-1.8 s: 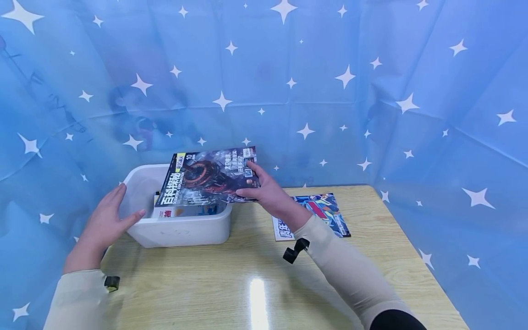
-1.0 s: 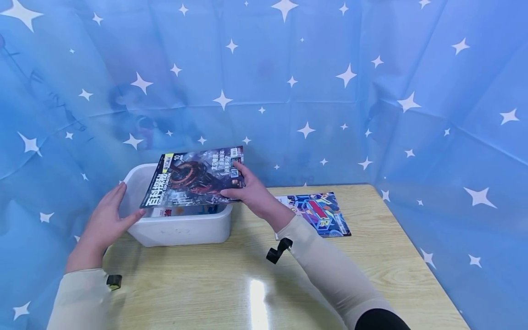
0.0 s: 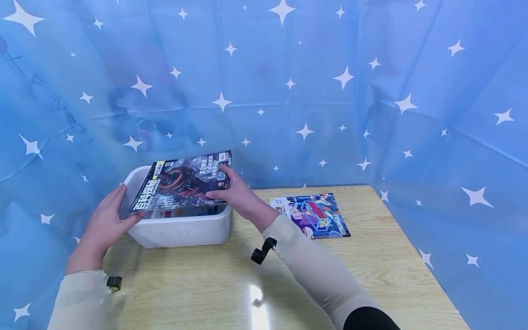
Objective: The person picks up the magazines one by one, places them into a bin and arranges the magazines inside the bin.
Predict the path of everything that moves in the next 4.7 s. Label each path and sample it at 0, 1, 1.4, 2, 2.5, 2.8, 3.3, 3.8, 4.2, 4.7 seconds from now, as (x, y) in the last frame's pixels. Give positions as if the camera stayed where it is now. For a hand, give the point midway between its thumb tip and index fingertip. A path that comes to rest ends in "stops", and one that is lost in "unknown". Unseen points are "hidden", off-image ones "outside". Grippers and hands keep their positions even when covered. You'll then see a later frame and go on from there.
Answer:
dark-covered magazine: (184, 182) (177, 183) (175, 185) (175, 185) (188, 196) (191, 199) stops
right hand: (220, 179) (210, 178) (208, 179) (208, 181) (208, 182) (216, 182) (252, 187) (303, 208) (332, 212) (341, 215)

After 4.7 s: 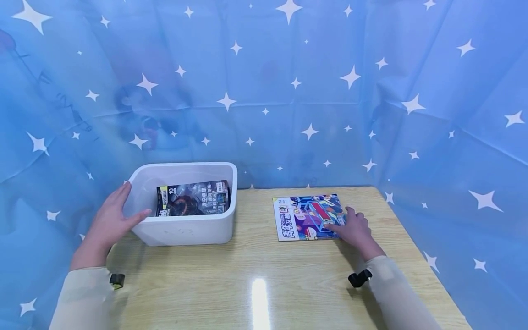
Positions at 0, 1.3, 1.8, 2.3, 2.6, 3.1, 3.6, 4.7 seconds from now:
colorful purple and white magazine: (312, 217) (312, 217) (308, 217) (308, 217) (308, 217) (308, 218) (308, 217) (306, 208)

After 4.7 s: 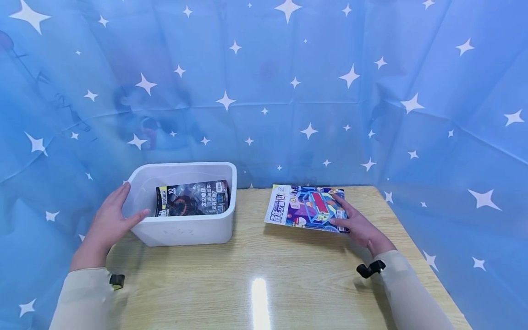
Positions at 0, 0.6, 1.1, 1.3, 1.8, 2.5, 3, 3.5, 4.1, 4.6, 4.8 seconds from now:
colorful purple and white magazine: (306, 207) (305, 204) (304, 201) (303, 199) (303, 195) (301, 189) (298, 185) (294, 181) (286, 176) (275, 173) (270, 172)
right hand: (340, 206) (340, 202) (339, 200) (339, 198) (339, 195) (337, 189) (335, 184) (332, 180) (323, 174) (312, 171) (307, 170)

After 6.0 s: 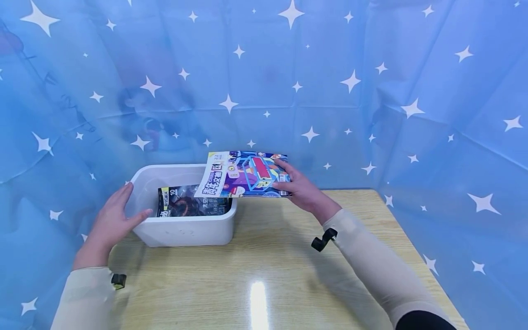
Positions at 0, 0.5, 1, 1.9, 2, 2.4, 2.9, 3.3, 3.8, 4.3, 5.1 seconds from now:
colorful purple and white magazine: (244, 174) (234, 175) (222, 176) (206, 180) (204, 180) (199, 180) (192, 184) (187, 185) (182, 187) (179, 188) (189, 203)
right hand: (280, 170) (269, 170) (258, 170) (240, 172) (238, 172) (231, 172) (222, 174) (217, 174) (211, 175) (207, 176) (199, 178)

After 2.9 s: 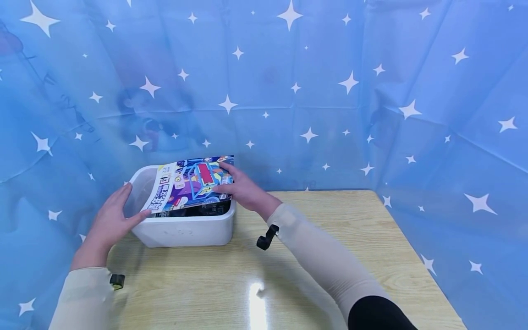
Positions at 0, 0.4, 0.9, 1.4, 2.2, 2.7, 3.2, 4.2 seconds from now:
colorful purple and white magazine: (191, 184) (186, 185) (181, 187) (179, 188) (188, 203) (193, 208) stops
right hand: (221, 174) (216, 174) (210, 175) (206, 176) (198, 179) (206, 180) (233, 187) (300, 214)

